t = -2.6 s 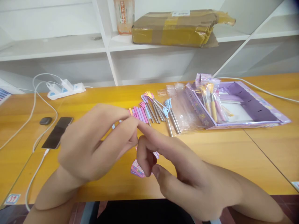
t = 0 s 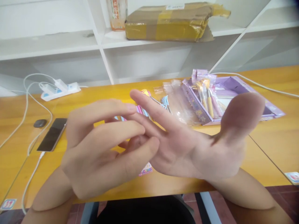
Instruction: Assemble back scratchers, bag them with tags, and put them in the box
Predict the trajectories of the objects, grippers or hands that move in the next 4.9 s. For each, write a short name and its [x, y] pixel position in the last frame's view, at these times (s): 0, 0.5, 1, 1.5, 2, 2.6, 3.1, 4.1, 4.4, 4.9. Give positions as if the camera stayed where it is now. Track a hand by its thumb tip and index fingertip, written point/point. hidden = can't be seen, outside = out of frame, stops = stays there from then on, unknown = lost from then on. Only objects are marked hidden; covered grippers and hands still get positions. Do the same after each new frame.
left hand: [138, 138]/[147, 148] [148, 142]/[152, 154] [150, 138]/[147, 145] [144, 136]/[148, 149] [145, 133]/[151, 146] [144, 138]/[155, 144] [142, 135]/[145, 143] [146, 141]/[145, 145] [139, 141]/[145, 142] [149, 144]/[147, 141]
right hand: [248, 96]/[126, 88] [242, 90]/[129, 92] unknown

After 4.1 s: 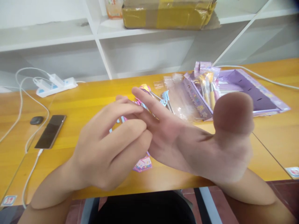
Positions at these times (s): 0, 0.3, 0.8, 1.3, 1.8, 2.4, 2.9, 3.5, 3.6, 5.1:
light blue handle grip: [111, 131] [111, 131] [111, 131] [111, 131] [111, 131] [91, 130] [90, 138] [101, 148] [113, 147] [122, 148]
telescopic metal scratcher with blue claw: [164, 105] [164, 105] [164, 105] [164, 105] [164, 105] [164, 105] [166, 122] hidden [167, 130] [146, 141]
left hand: [143, 137]/[143, 142] [136, 137]/[143, 139] [147, 141]/[144, 138] [107, 98]/[108, 90] [111, 123]/[104, 115] [102, 125]/[101, 116] [110, 129]/[114, 124] [120, 131]/[123, 128] [125, 133]/[128, 130] [125, 144]/[135, 138]

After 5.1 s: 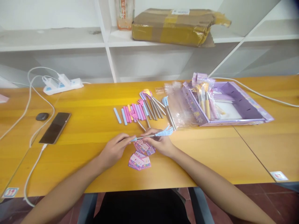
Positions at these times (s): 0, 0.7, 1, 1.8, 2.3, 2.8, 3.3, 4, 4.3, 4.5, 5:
light blue handle grip: [132, 140] [130, 142] [131, 142] [124, 137] [126, 137] [108, 144] [88, 151] [136, 166] [131, 162] [130, 163] [101, 151]
telescopic metal scratcher with blue claw: [152, 135] [147, 135] [147, 135] [138, 131] [138, 133] [154, 130] [158, 144] [147, 158] [143, 158] [143, 159] [156, 148]
left hand: [128, 143]/[137, 137] [130, 142]/[134, 138] [130, 144]/[136, 140] [128, 137]/[129, 135] [127, 137]/[129, 135] unknown
right hand: [143, 139]/[141, 137] [144, 133]/[146, 134] [143, 135]/[146, 135] [150, 129]/[145, 124] [148, 130]/[145, 131] [216, 125]/[216, 127] [224, 138]/[223, 137] [163, 158]/[155, 158] [157, 160]/[151, 157] [156, 159]/[152, 157] [199, 146]/[197, 146]

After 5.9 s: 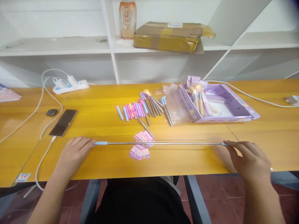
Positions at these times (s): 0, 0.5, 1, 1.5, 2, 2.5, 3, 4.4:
light blue handle grip: [100, 143] [127, 144] [126, 144] [131, 147] [125, 150] [141, 141] [114, 146] [132, 145]
telescopic metal scratcher with blue claw: [164, 144] [154, 140] [145, 143] [146, 146] [144, 147] [175, 141] [155, 146] [143, 142]
left hand: [92, 146]/[96, 142] [115, 146]/[120, 143] [116, 146]/[123, 143] [125, 149]/[128, 145] [121, 150]/[123, 147] [103, 152]/[102, 142] [108, 149]/[112, 146] [130, 148]/[132, 144]
right hand: [224, 143]/[224, 143] [180, 137]/[174, 135] [161, 145]/[157, 144] [156, 146]/[150, 145] [162, 144]/[158, 145] [202, 141]/[201, 144] [197, 145]/[195, 147] [151, 140]/[151, 145]

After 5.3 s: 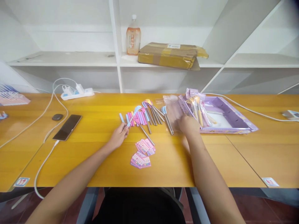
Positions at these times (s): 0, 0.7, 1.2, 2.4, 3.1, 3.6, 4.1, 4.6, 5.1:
light blue handle grip: [128, 126] [132, 131] [132, 133] [149, 133] [141, 125] [138, 132] [126, 128] [133, 133] [133, 133]
telescopic metal scratcher with blue claw: [133, 116] [138, 118] [140, 119] [139, 129] [126, 121] [120, 125] [115, 120] [122, 121] [122, 122]
clear plastic bag: [180, 114] [143, 111] [121, 126] [108, 122] [109, 121] [114, 123] [119, 124] [120, 121] [121, 122]
left hand: [130, 126]/[129, 129] [136, 134]/[137, 133] [138, 136]/[138, 138] [115, 116]/[116, 119] [117, 116]/[117, 118] [130, 127]/[132, 129] [129, 125]/[131, 128] [140, 141]/[139, 138] [140, 144]/[139, 135]
right hand: [180, 119]/[183, 119] [152, 124]/[148, 115] [142, 131]/[139, 127] [145, 133]/[152, 139] [148, 128]/[145, 126] [143, 137]/[146, 133] [143, 136]/[140, 129] [139, 139]/[141, 139] [139, 137]/[142, 133]

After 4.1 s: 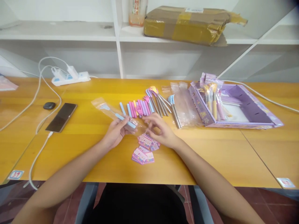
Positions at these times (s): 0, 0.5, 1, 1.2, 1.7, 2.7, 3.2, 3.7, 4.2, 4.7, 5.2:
light blue handle grip: [126, 121] [134, 127] [134, 126] [135, 127] [135, 135] [142, 182] [140, 192] [140, 193] [140, 196] stops
telescopic metal scratcher with blue claw: [113, 111] [121, 112] [121, 113] [121, 115] [126, 120] [140, 160] [138, 167] [139, 167] [140, 169] [141, 171] [141, 172]
clear plastic bag: [117, 116] [119, 112] [120, 113] [121, 116] [129, 123] [140, 163] [138, 173] [139, 176] [140, 178] stops
pink paper tag: hidden hidden hidden hidden hidden [149, 133] [148, 132] [145, 126] [143, 129] [142, 131] [142, 133]
left hand: [130, 117]/[131, 120] [142, 137]/[141, 132] [142, 139]/[141, 128] [143, 138]/[142, 131] [130, 121]/[131, 119] [141, 135]/[144, 134] [137, 127]/[138, 133] [140, 134]/[144, 131] [143, 138]/[146, 136] [143, 136]/[147, 136] [143, 139]/[144, 127]
right hand: [146, 130]/[142, 122] [142, 134]/[144, 133] [141, 132]/[144, 127] [143, 132]/[145, 129] [141, 146]/[145, 143] [147, 136]/[148, 131] [146, 133]/[149, 132] [146, 129]/[146, 126] [146, 129]/[141, 122] [144, 132]/[140, 125] [148, 125]/[149, 130]

